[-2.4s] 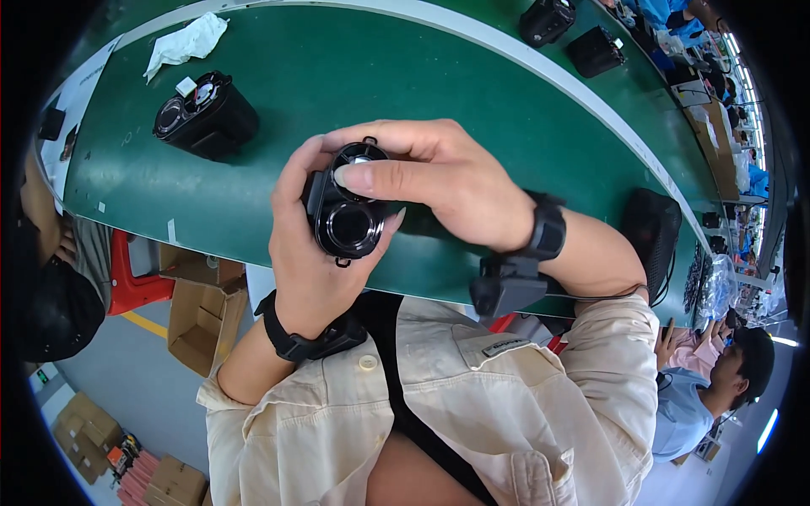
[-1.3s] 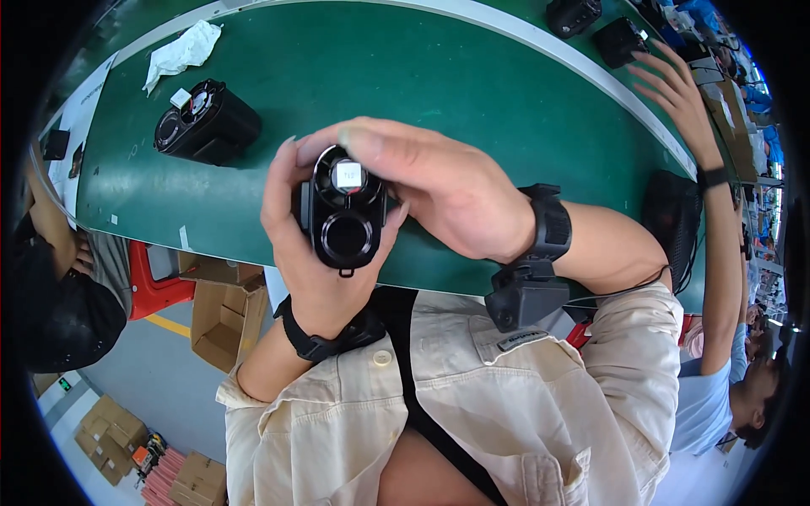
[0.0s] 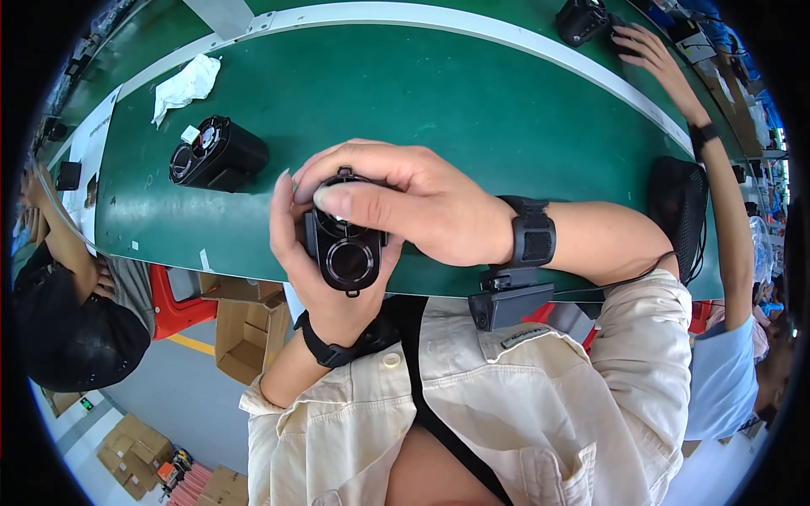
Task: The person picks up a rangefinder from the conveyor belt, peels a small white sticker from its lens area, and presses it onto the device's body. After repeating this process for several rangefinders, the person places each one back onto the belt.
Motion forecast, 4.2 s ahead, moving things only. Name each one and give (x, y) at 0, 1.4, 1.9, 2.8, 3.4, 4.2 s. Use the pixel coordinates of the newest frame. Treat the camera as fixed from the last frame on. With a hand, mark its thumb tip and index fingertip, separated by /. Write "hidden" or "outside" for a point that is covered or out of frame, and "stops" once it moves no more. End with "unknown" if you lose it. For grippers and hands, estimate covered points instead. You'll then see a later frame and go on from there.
black rangefinder: (347, 233) (343, 230) (366, 114) outside stops
black rangefinder: (734, 105) (734, 105) (734, 105) (734, 105) (734, 105) (629, 61)
left hand: (395, 232)/(278, 183) (392, 231)/(275, 184) (410, 228)/(267, 161) (389, 233)/(272, 159) unknown
right hand: (333, 211)/(301, 199) (340, 189)/(309, 185) (346, 188)/(338, 65) outside outside (613, 50)/(623, 50)

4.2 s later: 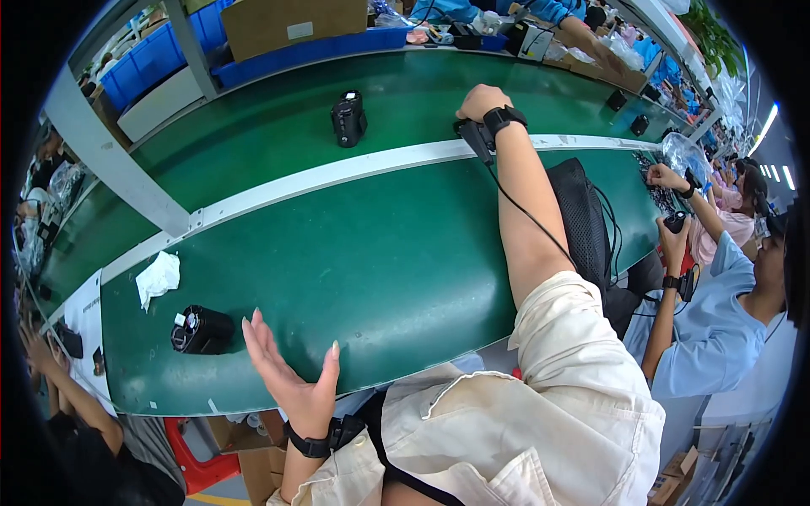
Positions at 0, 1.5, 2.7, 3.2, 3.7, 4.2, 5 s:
black rangefinder: (466, 120) (299, 349) (278, 351) (285, 354) (290, 368) (284, 371) (283, 370)
left hand: (327, 349)/(243, 321) (335, 349)/(275, 323) (325, 343)/(256, 327) (343, 358)/(258, 334) (349, 364)/(253, 326) stops
right hand: (461, 112)/(471, 105) (301, 332)/(285, 328) (271, 323)/(261, 329) (270, 321)/(258, 324) (281, 354)/(260, 341) (288, 351)/(269, 341) (292, 358)/(271, 328)

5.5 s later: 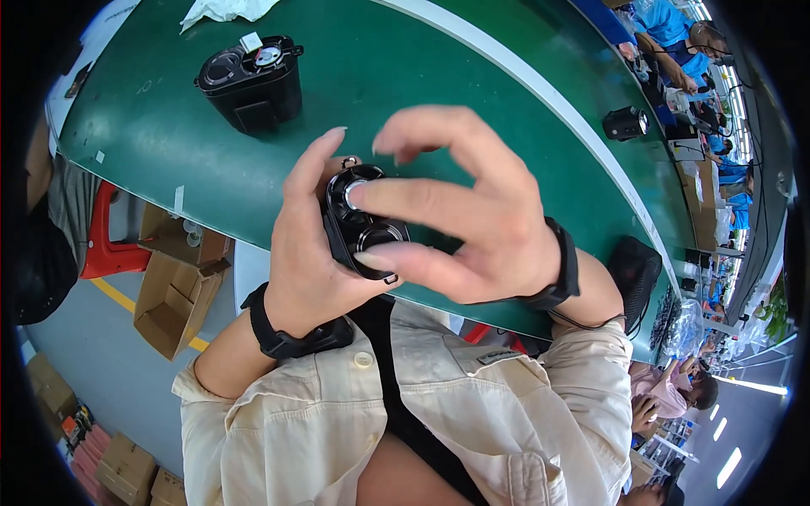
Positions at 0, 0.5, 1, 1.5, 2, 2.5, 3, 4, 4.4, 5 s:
black rangefinder: (364, 223) (369, 248) (368, 256) (377, 214) (588, 68) (602, 112) stops
black rangefinder: (251, 85) (251, 85) (251, 85) (251, 85) (251, 85) (333, 172) (368, 201) (375, 198) (370, 204) (366, 212)
left hand: (411, 255)/(339, 132) (424, 269)/(334, 150) (421, 272)/(322, 168) (416, 272)/(319, 147) (282, 111)/(191, 41) (360, 210)/(319, 132) (391, 233)/(349, 161) (385, 202)/(344, 153) (389, 203)/(343, 155) (390, 211)/(342, 161)
right hand: (389, 256)/(372, 173) (387, 295)/(352, 181) (377, 288)/(347, 180) (389, 252)/(356, 142) (581, 54)/(613, 56) (498, 75)/(492, 41) (394, 181)/(403, 161) (414, 167)/(400, 146) (366, 158)/(326, 142) (371, 162)/(324, 153)

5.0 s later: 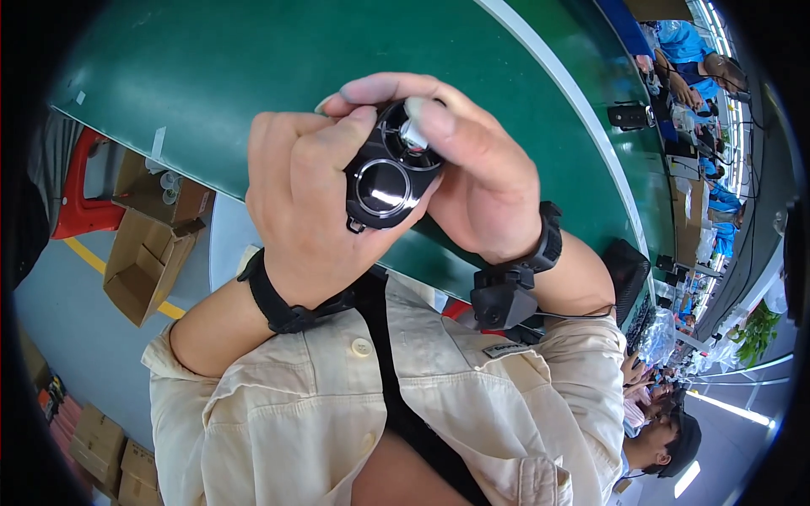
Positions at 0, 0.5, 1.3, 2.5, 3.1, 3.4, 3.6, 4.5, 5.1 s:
black rangefinder: (394, 167) (383, 167) (387, 207) (395, 203) (363, 222) (387, 217) (391, 219) (394, 220) (398, 214)
left hand: (406, 172)/(377, 104) (403, 181)/(368, 110) (403, 256)/(403, 119) (406, 255)/(393, 120) (399, 256)/(380, 131) (400, 259)/(387, 131) (406, 262)/(393, 140) (415, 264)/(408, 135) (409, 265)/(398, 126)
right hand: (414, 109)/(353, 93) (406, 109)/(355, 93) (432, 198)/(437, 157) (395, 161)/(356, 117) (419, 129)/(330, 77) (374, 216)/(322, 100) (391, 208)/(318, 117) (397, 202)/(329, 106) (416, 193)/(335, 99)

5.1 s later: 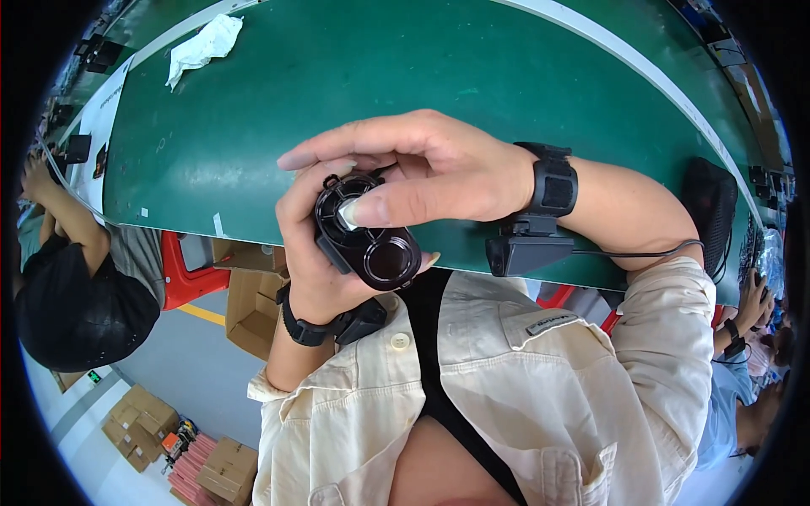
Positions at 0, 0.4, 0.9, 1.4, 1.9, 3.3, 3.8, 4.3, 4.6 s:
black rangefinder: (364, 233) (367, 233) (370, 230) (331, 212) (357, 119) (671, 9) stops
left hand: (434, 261)/(337, 165) (431, 261)/(334, 167) (433, 259)/(340, 162) (417, 241)/(311, 139) (406, 145)/(335, 36) (403, 4)/outside (412, 14)/outside (431, 14)/outside (429, 17)/outside
right hand: (359, 214)/(292, 166) (358, 209)/(297, 158) (342, 219)/(298, 172) (344, 158)/(295, 141) (383, 198)/(317, 30) outside (440, 12)/outside (470, 6)/outside (470, 5)/outside

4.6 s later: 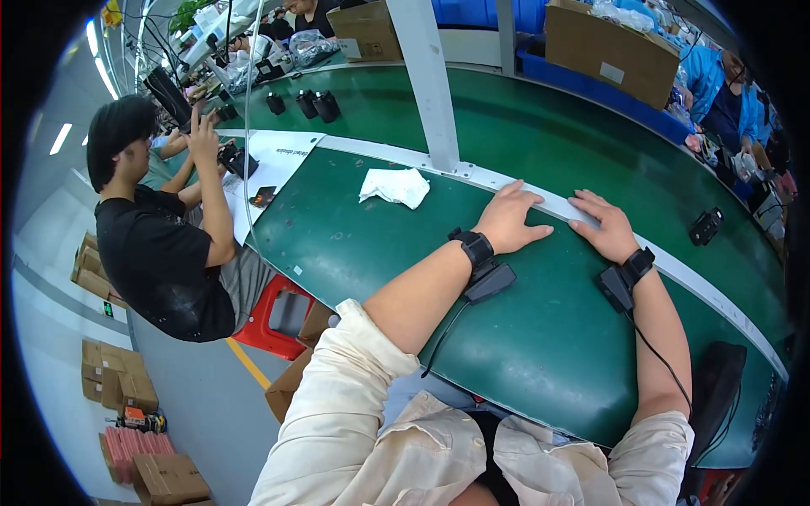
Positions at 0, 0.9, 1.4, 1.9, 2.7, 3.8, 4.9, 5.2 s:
black rangefinder: (327, 106) (327, 106) (338, 106) (331, 104) (548, 221) (546, 249) (529, 251) (526, 257)
left hand: (546, 231)/(537, 199) (347, 117)/(350, 118) (346, 101)/(314, 112) (345, 107)/(322, 110) (547, 256)/(526, 194) (533, 305)/(524, 219) (524, 282)/(522, 228) (526, 287)/(524, 235)
right hand: (575, 225)/(572, 199) (576, 217)/(573, 201) (594, 217)/(587, 208) (594, 214)/(586, 208) (520, 268)/(549, 184) (539, 280)/(542, 213) (549, 272)/(557, 248) (554, 268)/(554, 259)

